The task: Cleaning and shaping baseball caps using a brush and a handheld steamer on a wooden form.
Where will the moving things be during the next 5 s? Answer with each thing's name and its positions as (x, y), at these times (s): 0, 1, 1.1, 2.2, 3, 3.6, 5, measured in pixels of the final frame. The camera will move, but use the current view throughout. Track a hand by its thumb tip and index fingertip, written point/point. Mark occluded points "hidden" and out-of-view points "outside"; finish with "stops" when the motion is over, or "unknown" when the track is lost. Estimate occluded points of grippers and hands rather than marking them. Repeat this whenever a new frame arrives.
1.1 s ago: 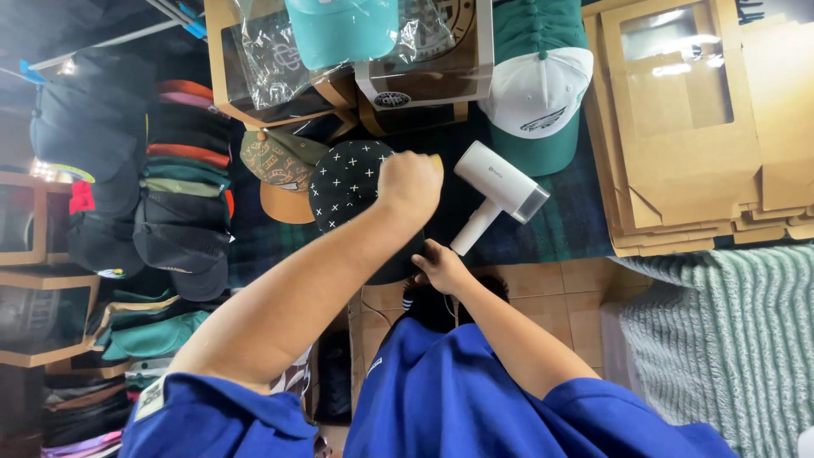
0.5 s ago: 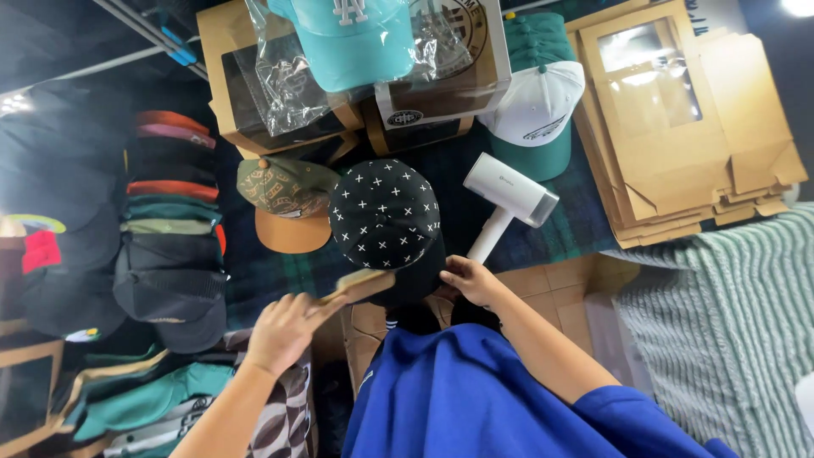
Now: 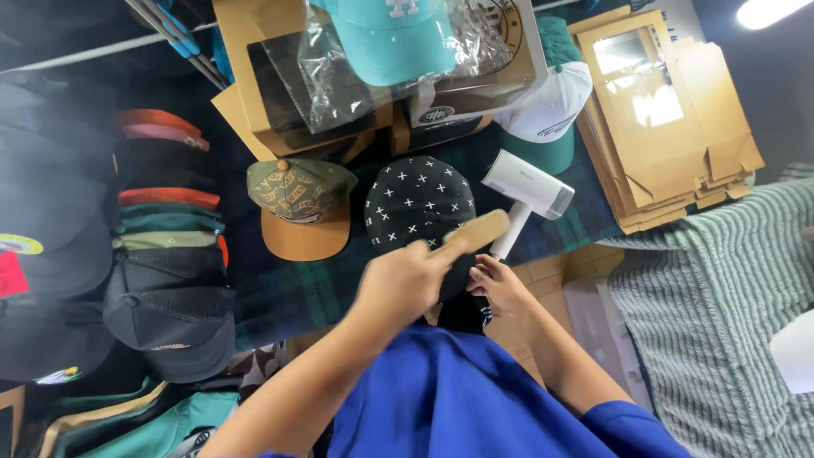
black cap with white crosses: (420, 214) (429, 226) (429, 226) (417, 230) (421, 232) (429, 212) (478, 266)
wooden brush: (468, 238) (315, 264) (301, 250) (483, 205) stops
left hand: (439, 260)/(462, 244) (316, 299)/(324, 278) (307, 292)/(312, 266) (431, 238)/(426, 217) (373, 237)/(364, 219) (392, 241)/(355, 201) (411, 276)/(409, 264)
right hand: (469, 270)/(466, 262) (475, 267)/(478, 275) (497, 272)/(493, 271) (462, 226)/(475, 219) (476, 223)/(473, 189) (485, 208)/(481, 159) (508, 215)/(496, 206)

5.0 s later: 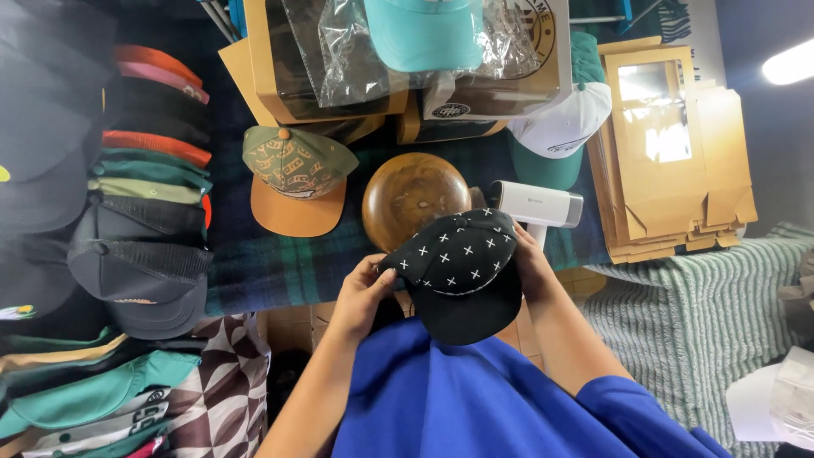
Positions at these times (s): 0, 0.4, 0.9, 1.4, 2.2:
black cap with white crosses: (463, 270) (474, 292) (463, 295) (463, 297) (433, 306)
left hand: (395, 271)/(396, 258) (394, 275)/(393, 250) (385, 280)/(384, 235) (398, 276)/(392, 244) (360, 233)/(386, 246)
right hand: (503, 227)/(493, 215) (500, 234)/(489, 224) (512, 240)/(498, 230) (518, 249)/(502, 239) (501, 309)/(493, 302)

